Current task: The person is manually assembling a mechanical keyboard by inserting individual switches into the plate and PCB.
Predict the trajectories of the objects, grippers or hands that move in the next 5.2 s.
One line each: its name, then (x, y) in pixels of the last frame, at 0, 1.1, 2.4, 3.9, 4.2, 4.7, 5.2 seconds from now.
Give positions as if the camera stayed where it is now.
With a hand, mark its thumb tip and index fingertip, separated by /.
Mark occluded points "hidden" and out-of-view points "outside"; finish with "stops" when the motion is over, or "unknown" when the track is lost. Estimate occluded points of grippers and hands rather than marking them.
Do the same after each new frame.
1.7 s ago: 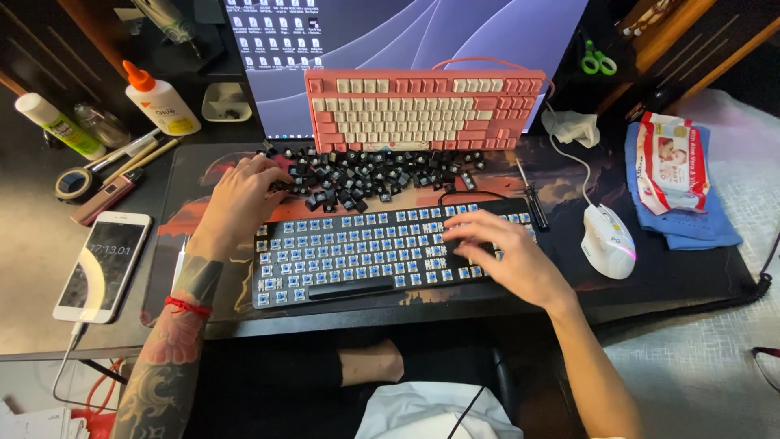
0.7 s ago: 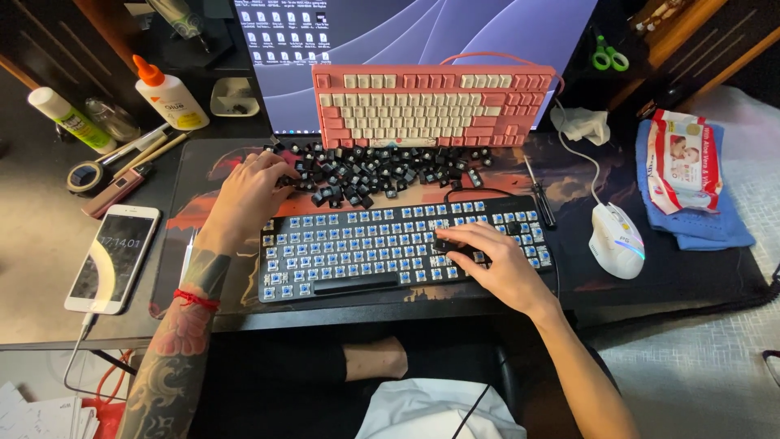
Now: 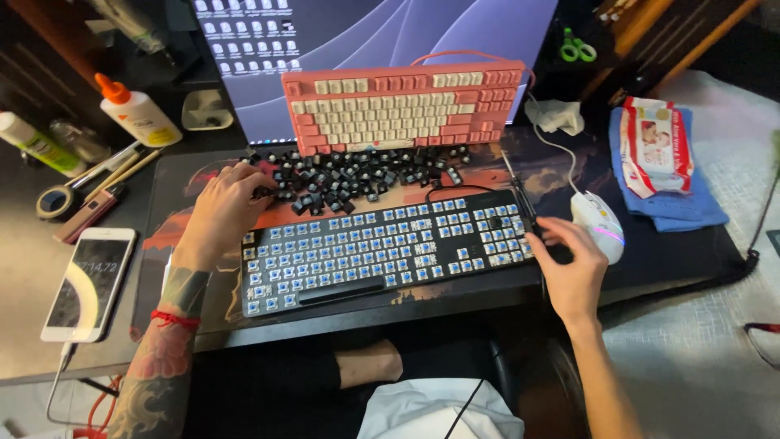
black numpad plus keycap: (536, 230) (529, 241) (527, 246) (523, 197) (526, 217) (522, 218) (519, 219)
right hand: (526, 236)/(534, 220) (527, 250)/(534, 242) (532, 251)/(529, 247) (518, 207)/(520, 185) (523, 221)/(522, 207) (519, 220)/(518, 208) (515, 222)/(517, 209)

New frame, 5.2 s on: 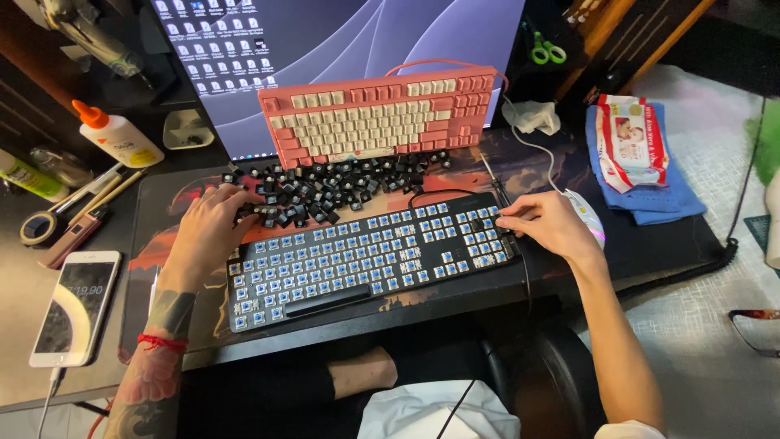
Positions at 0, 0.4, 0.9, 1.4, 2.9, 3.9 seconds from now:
black left Shift keycap: hidden hidden (247, 201) (321, 227) (395, 259) (369, 264)
left hand: (255, 220)/(258, 205) (257, 219)/(258, 203) (265, 211)/(261, 197) (312, 231)/(311, 221) (366, 263)/(379, 230) (225, 210)/(238, 196)
right hand: (498, 224)/(500, 211) (500, 223)/(502, 220) (460, 194)/(465, 201) (332, 234)/(320, 216) (408, 265)/(405, 258) (379, 271)/(374, 263)

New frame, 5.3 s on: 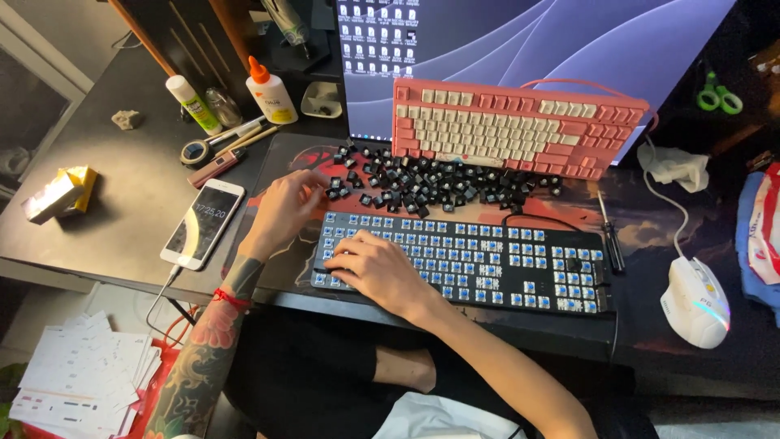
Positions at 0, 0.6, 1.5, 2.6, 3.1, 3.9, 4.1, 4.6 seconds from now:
black numpad Enter keycap: hidden hidden hidden (531, 184) (534, 206) (489, 186) (488, 192) (501, 215)
left hand: (321, 195)/(329, 186) (334, 184)/(339, 177) (340, 190)/(345, 176) (373, 194)/(371, 190) (404, 215)/(397, 218) (397, 214)/(402, 208) (398, 217)/(401, 210) (385, 207)/(383, 205)
right hand: (332, 271)/(334, 269) (331, 268)/(340, 273) (381, 262)/(365, 252) (533, 190)/(530, 182) (539, 209)/(533, 214) (490, 195)/(494, 183) (486, 202)/(487, 179) (500, 219)/(499, 207)

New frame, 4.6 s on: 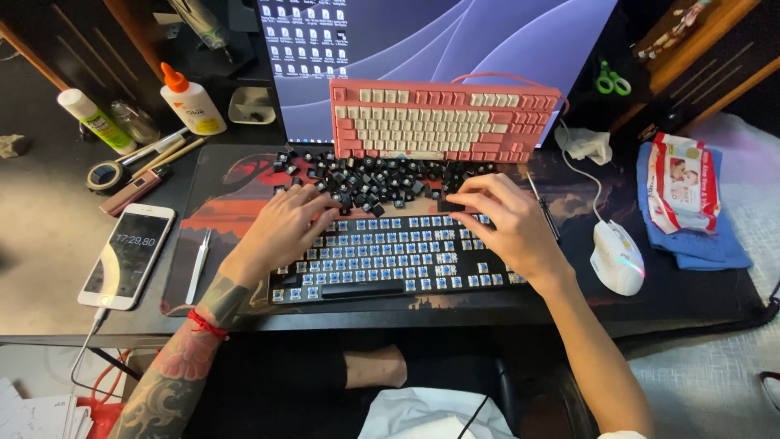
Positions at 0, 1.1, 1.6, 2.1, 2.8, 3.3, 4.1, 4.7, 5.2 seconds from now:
black numpad Enter keycap: (452, 206) (542, 273) (532, 271) (535, 271) hidden hidden hidden hidden (529, 277)
left hand: (337, 212)/(334, 211) (338, 223)/(334, 220) (335, 223)/(331, 221) (334, 224)/(331, 222) (334, 236)/(327, 236) (274, 202)/(270, 195) (272, 200)/(284, 187) (342, 191)/(348, 180) (319, 191)/(329, 182)
right hand: (452, 210)/(449, 199) (532, 284)/(527, 278) (528, 286)/(529, 286) (525, 284)/(527, 286) (472, 248)/(472, 225) (422, 194)/(418, 181) (448, 172)/(430, 165) (432, 185)/(413, 179) (487, 177)/(480, 171)

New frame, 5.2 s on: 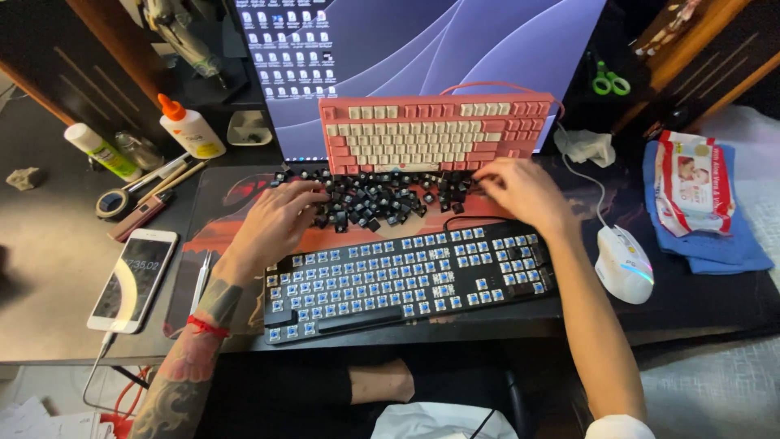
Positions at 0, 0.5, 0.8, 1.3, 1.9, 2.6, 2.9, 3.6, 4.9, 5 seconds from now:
long black right Shift keycap: hidden (440, 187) (438, 199) (441, 245) (448, 286) (441, 290) stops
left hand: (315, 210)/(324, 201) (301, 205)/(304, 202) (302, 204)/(306, 204) (305, 210)/(308, 208) (309, 213)/(310, 214) (309, 214)/(311, 215) (306, 214)/(306, 213) (275, 217)/(270, 208) (273, 220)/(280, 215) (272, 219)/(279, 216)
right hand: (484, 187)/(477, 180) (434, 185)/(441, 180) (431, 197)/(435, 190) (438, 255)/(437, 245) (450, 294)/(442, 286) (451, 297)/(448, 300) (424, 256)/(423, 263) (371, 232)/(373, 228) (343, 223)/(341, 211) (342, 223)/(341, 210)

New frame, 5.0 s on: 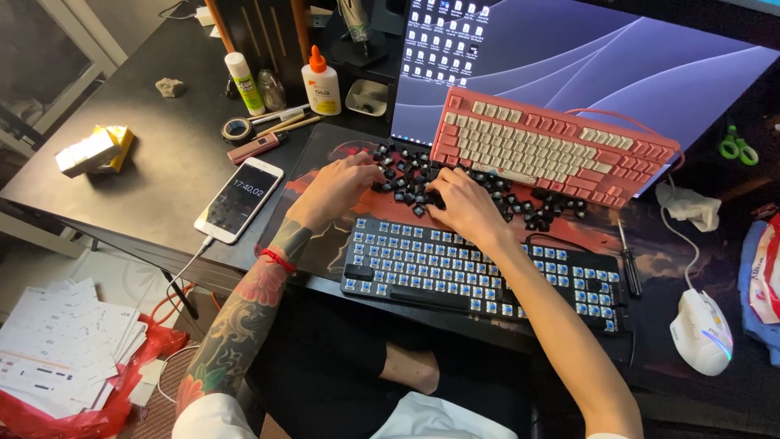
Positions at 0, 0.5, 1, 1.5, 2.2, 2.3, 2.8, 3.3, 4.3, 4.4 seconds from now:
small black keycap: (434, 199) (425, 214) (389, 237) (371, 240) (364, 250) stops
left hand: (372, 184)/(378, 183) (374, 184)/(380, 181) (378, 176)/(385, 165) (371, 179)/(373, 175) (372, 183)/(375, 180) (372, 182)/(374, 179) (371, 185)/(373, 182) (355, 210)/(356, 207) (356, 255)/(363, 245) (359, 253)/(365, 245)
right hand: (432, 207)/(433, 195) (432, 226)/(418, 209) (393, 249)/(385, 230) (373, 244)/(360, 230) (362, 255)/(357, 242) (366, 253)/(360, 239) (364, 242)/(361, 239) (364, 243)/(365, 242) (486, 189)/(479, 183) (516, 178)/(506, 173)

